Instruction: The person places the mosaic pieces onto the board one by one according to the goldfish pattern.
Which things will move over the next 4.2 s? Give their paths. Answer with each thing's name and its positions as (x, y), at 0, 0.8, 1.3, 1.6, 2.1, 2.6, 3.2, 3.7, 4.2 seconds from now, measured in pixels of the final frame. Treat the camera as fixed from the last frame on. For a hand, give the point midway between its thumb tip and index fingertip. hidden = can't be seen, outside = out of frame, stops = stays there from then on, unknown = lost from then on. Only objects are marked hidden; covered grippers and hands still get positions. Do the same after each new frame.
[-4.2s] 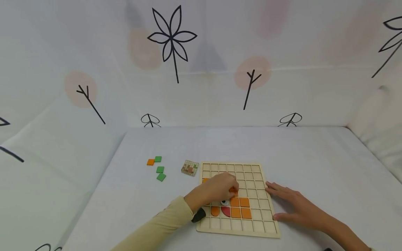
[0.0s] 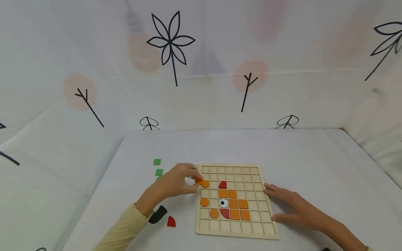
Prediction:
orange square tile: (199, 181) (231, 186) (241, 191) stops
left hand: (206, 184) (239, 189) (248, 196) (248, 197) (248, 196) (227, 192) (191, 207) (182, 221) (184, 223)

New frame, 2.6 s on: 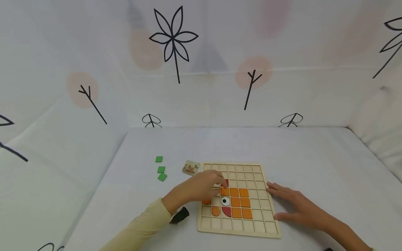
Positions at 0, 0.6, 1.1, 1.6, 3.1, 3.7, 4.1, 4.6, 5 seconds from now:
red quarter-circle tile: (173, 220) (173, 220) (173, 217) (177, 217) (242, 206) (258, 213) stops
left hand: (230, 191) (193, 206) (183, 219) (186, 221) (251, 211) (267, 218) (263, 220) (262, 217) (258, 213)

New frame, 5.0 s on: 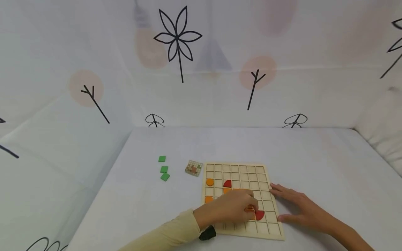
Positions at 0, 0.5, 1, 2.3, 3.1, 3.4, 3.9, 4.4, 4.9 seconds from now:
green square tile: (165, 177) (165, 177) hidden (168, 178) (198, 167) (214, 164) (234, 165) (252, 175) (255, 178)
left hand: (261, 214) (231, 197) (190, 182) (176, 180) (206, 170) (222, 167) (242, 169) (261, 180) (262, 181)

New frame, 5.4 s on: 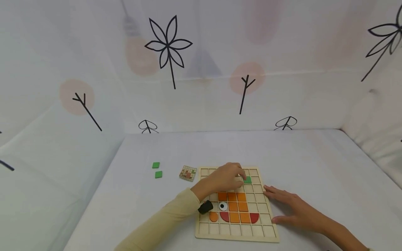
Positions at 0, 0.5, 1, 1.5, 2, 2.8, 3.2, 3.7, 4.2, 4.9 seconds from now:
green square tile: (158, 174) (158, 174) (158, 174) (158, 174) (158, 174) (165, 174) (183, 172) (218, 174) (245, 183) (250, 188)
left hand: (251, 183) (228, 181) (198, 176) (176, 177) (165, 173) (172, 176) (190, 174) (226, 178) (252, 187) (256, 191)

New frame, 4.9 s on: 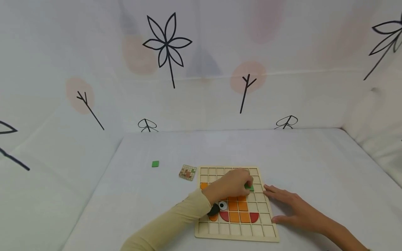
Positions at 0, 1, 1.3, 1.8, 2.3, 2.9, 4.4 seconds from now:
green square tile: (155, 164) (155, 164) (155, 164) (155, 164) (156, 165) (164, 173) (230, 177)
left hand: (256, 191) (220, 176) (195, 170) (166, 165) (164, 166) (172, 173) (240, 180)

